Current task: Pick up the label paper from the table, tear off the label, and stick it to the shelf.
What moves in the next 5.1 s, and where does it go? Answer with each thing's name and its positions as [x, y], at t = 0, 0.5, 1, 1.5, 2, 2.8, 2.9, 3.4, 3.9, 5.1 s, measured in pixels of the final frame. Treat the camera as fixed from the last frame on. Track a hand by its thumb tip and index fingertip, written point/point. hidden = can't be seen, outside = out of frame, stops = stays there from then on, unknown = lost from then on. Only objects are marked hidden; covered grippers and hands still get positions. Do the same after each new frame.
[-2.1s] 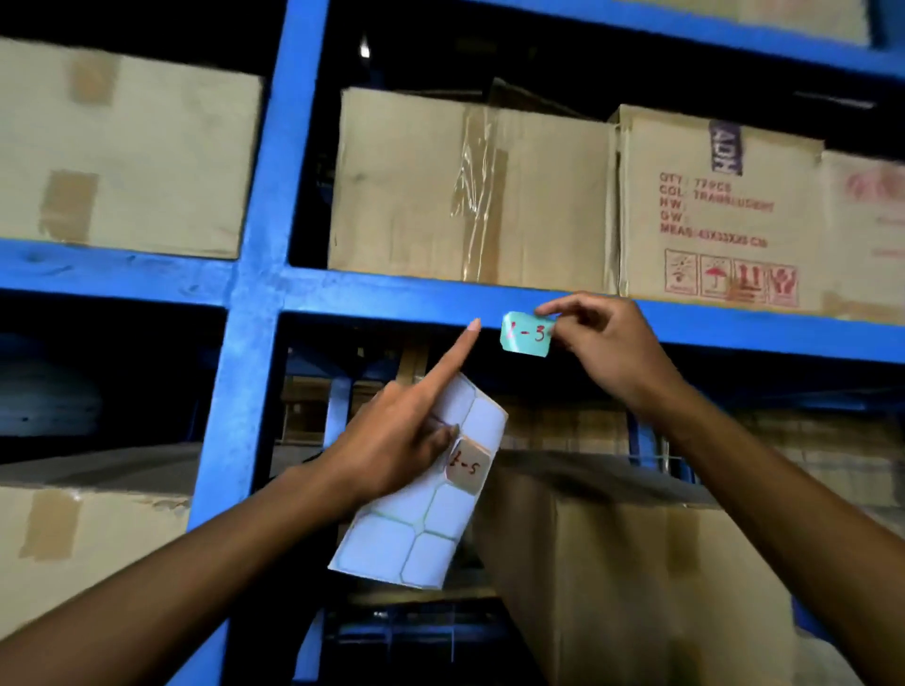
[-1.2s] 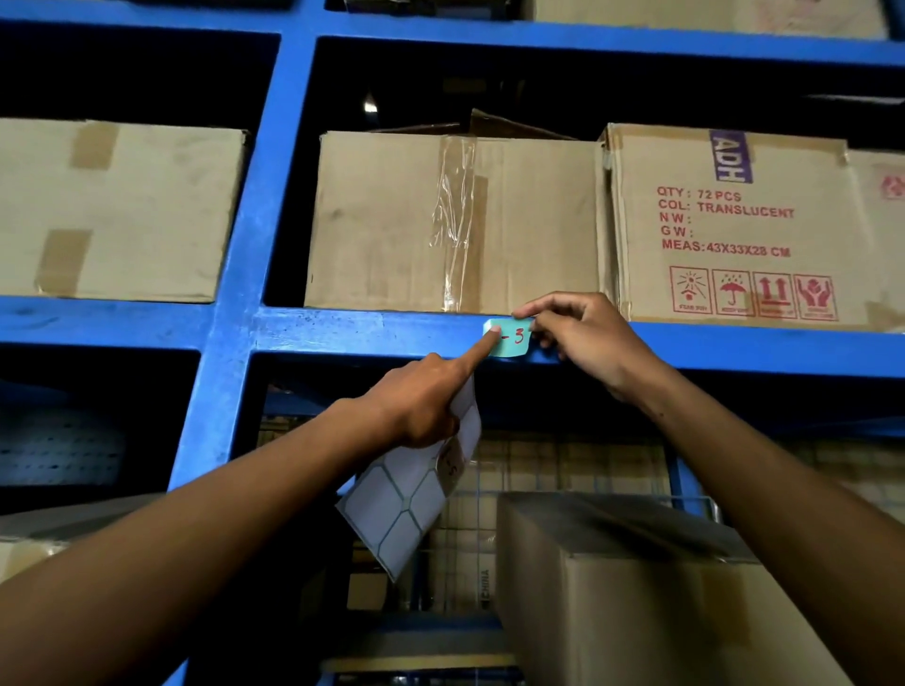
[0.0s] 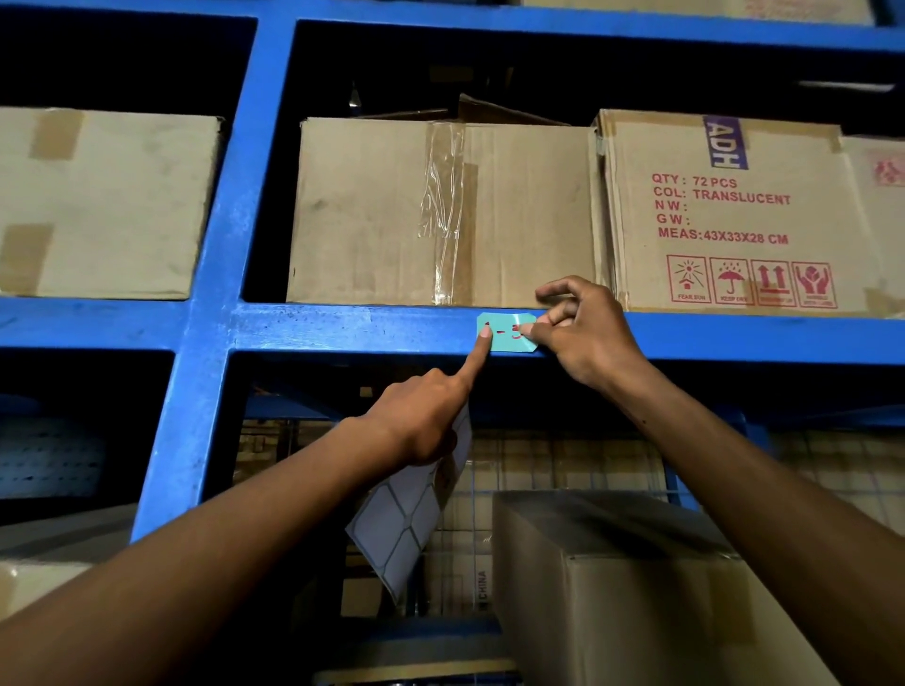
tan label marked 1-5: [444, 478] [444, 467] [453, 488] [451, 502] [465, 548] outside outside outside outside outside
white label backing sheet: [406, 506] [410, 489] [424, 513] [424, 531] [411, 595] outside outside outside outside outside
left hand: [445, 420]/[487, 316] [445, 406]/[487, 303] [444, 428]/[482, 320] [435, 445]/[472, 331] [404, 494]/[367, 381] [256, 606]/[203, 404] [244, 615]/[195, 416] outside/[245, 543] outside outside
right hand: [517, 322]/[537, 291] [545, 342]/[529, 309] [538, 390]/[517, 323] [565, 407]/[549, 339] [526, 529]/[502, 473] outside/[324, 617] outside/[320, 680] outside outside outside

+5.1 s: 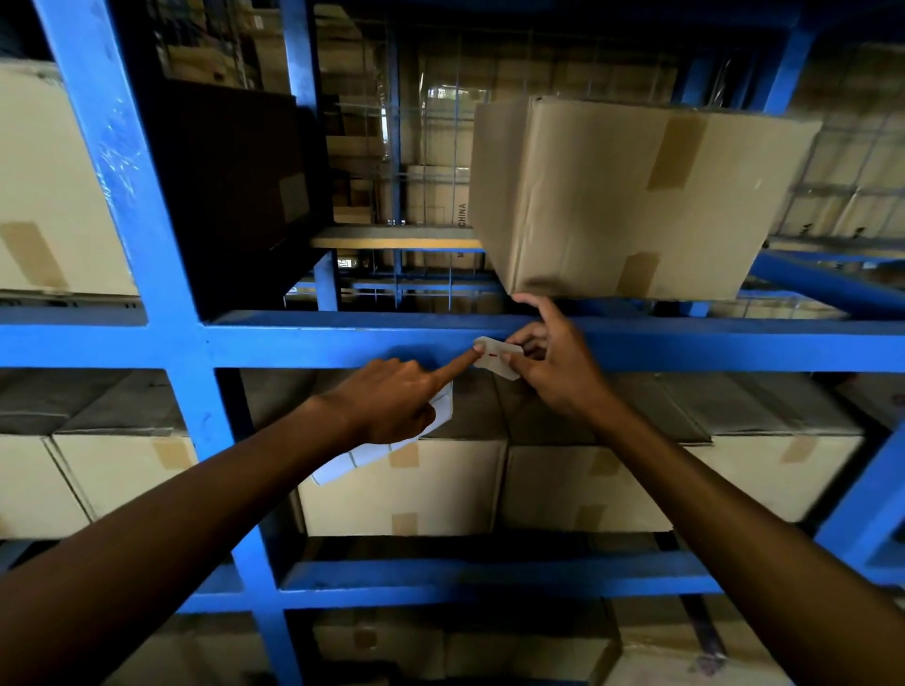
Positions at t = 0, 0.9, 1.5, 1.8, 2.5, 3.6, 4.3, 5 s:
tan label marked 1-5: [498, 356] [496, 352] [494, 356] [498, 356] [496, 354] [497, 352] [495, 352] [477, 354]
left hand: [438, 391]/[477, 330] [427, 388]/[474, 330] [424, 384]/[473, 326] [421, 384]/[471, 328] [418, 387]/[474, 331] [431, 390]/[480, 338] [422, 395]/[473, 350] [372, 439]/[386, 345]
right hand: [500, 354]/[510, 292] [513, 346]/[515, 331] [508, 354]/[509, 345] [512, 355]/[508, 351] [511, 350]/[518, 351] [501, 353]/[513, 326] [500, 349]/[518, 326] [483, 380]/[483, 360]

